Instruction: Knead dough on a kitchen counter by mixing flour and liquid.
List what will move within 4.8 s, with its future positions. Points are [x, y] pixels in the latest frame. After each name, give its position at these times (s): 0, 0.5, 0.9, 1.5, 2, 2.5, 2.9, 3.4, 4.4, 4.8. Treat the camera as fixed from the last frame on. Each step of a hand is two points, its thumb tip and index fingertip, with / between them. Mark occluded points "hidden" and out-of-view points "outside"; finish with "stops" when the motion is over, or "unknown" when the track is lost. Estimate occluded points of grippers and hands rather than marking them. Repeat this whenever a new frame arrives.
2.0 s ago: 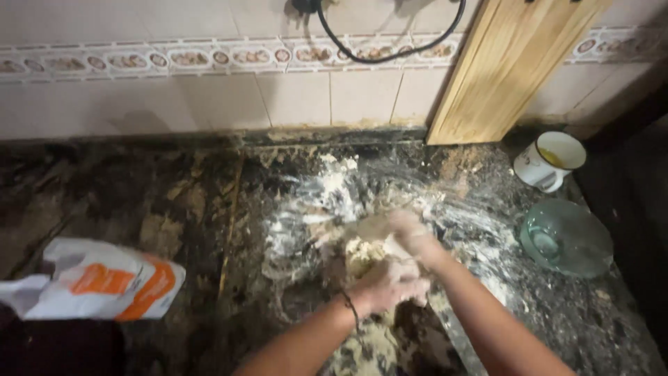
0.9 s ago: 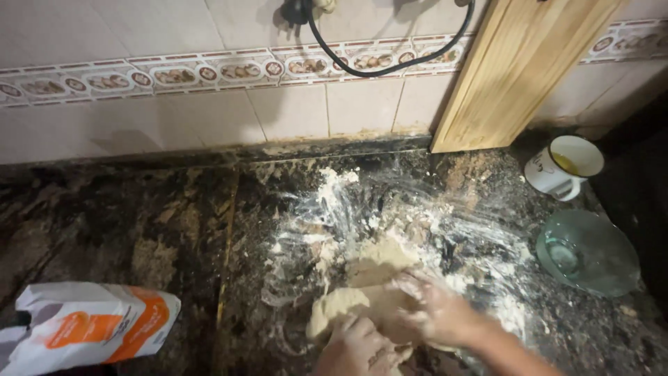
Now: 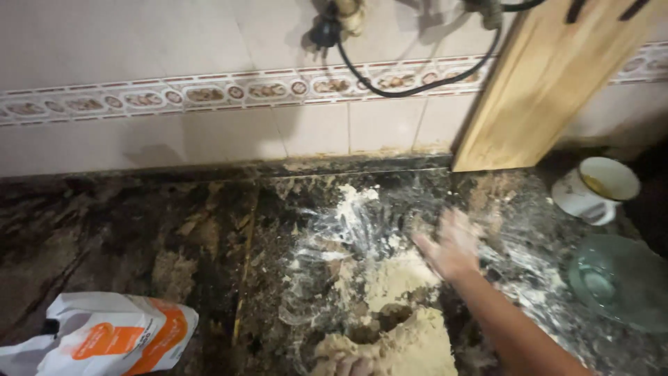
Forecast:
pale lump of dough: [391, 347] [381, 343] [374, 290] [367, 294] [410, 321] [437, 341] [450, 315] [455, 347] [446, 333] [413, 291]
left hand: [327, 360]/[336, 370] outside/[423, 370] [368, 271]/[365, 270] [359, 283]/[351, 277] [406, 318]/[389, 293] [486, 353]/[474, 341] [464, 261]/[442, 257] outside/[482, 369] [481, 368]/[459, 332] [400, 256]/[381, 240]
right hand: [407, 230]/[442, 206] [391, 288]/[375, 278] [463, 317]/[463, 296] outside [431, 250]/[426, 241] [447, 374]/[459, 366] [477, 271]/[473, 269] [436, 373]/[421, 334] [429, 347]/[427, 332] [433, 265]/[425, 255]

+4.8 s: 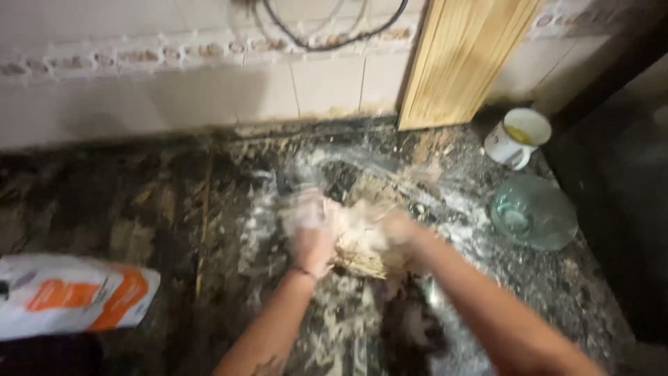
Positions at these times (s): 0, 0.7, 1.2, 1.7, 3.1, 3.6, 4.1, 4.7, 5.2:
pale lump of dough: [355, 240] [396, 267] [388, 243] [371, 268] [357, 270] [289, 297] [363, 258] [355, 271] [349, 261]
left hand: [339, 209]/[322, 195] [400, 260]/[409, 271] [403, 199]/[390, 188] [366, 236]/[362, 238] [350, 302]/[340, 243] [254, 298]/[254, 270] [335, 254]/[327, 235] [336, 217]/[343, 215] [328, 205]/[329, 208]
right hand: [375, 217]/[369, 209] [390, 239]/[385, 236] [376, 208]/[373, 209] [370, 257]/[377, 248] [365, 261]/[372, 221] [338, 291]/[328, 254] [422, 274]/[427, 276] [370, 228]/[361, 229] [335, 225]/[340, 215]

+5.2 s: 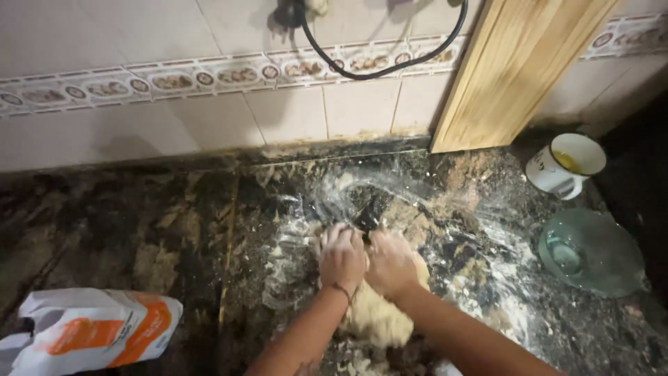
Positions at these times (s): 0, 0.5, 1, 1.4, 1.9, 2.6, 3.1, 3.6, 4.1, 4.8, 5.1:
pale lump of dough: [380, 297] [382, 306] [384, 251] [387, 302] [387, 325] [405, 313] [425, 334] [400, 281] [418, 321] [395, 250] [401, 257]
left hand: [358, 236]/[358, 238] [379, 308]/[379, 294] [384, 195]/[364, 189] [363, 242]/[381, 249] [423, 329]/[419, 307] [383, 255]/[391, 267] outside/[470, 339] [356, 265]/[346, 262] [427, 316]/[427, 308] [409, 234]/[399, 217] [323, 294]/[319, 284]
right hand: [365, 256]/[369, 245] [366, 315]/[367, 311] [370, 239]/[379, 218] [416, 256]/[421, 246] [393, 340]/[394, 312] [424, 278]/[429, 276] [441, 333]/[435, 301] [415, 204]/[417, 190] [419, 279]/[409, 262] [392, 224]/[382, 222] [475, 281]/[487, 236]

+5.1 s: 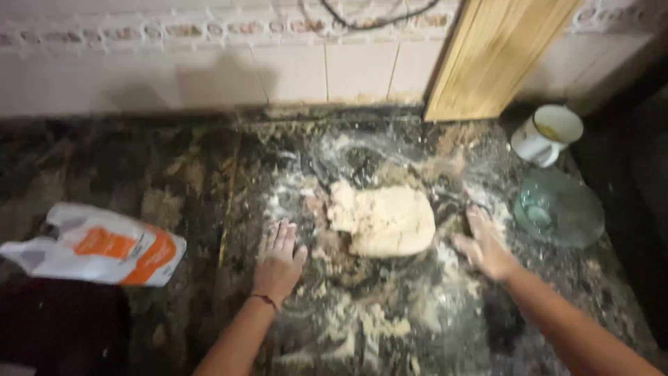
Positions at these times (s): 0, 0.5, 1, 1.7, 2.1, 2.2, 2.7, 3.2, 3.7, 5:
pale lump of dough: [384, 220] [384, 220] [374, 252] [378, 313] [359, 239] [356, 238] [397, 282] [370, 224] [401, 258] [399, 268]
left hand: [310, 247]/[307, 237] [339, 252]/[333, 248] [355, 217]/[349, 210] [385, 325]/[379, 299] [364, 198]/[343, 183] [348, 196]/[332, 185] [386, 249]/[385, 242] [379, 183]/[364, 168] [377, 194]/[389, 200] [393, 227]/[400, 230]
right hand: [447, 240]/[461, 203] [360, 272]/[379, 250] [392, 240]/[406, 237] [400, 321]/[394, 325] [357, 213]/[363, 202] [353, 204]/[363, 197] [393, 261]/[389, 244] [368, 199]/[367, 186] [386, 187]/[386, 186] [390, 236]/[387, 231]

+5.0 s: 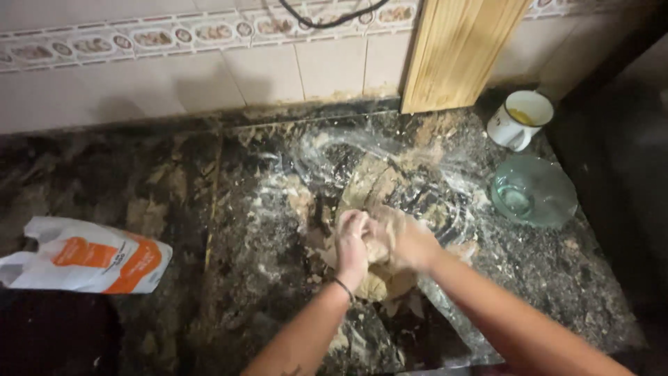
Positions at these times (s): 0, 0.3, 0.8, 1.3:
pale lump of dough: [380, 261] [369, 248] [363, 227] [374, 254]
left hand: [371, 220]/[378, 223] [394, 247]/[391, 231] [324, 206]/[317, 195] [358, 245]/[362, 239]
right hand: [368, 229]/[368, 225] [367, 267]/[368, 243] [381, 199]/[379, 191] [373, 263]/[352, 241]

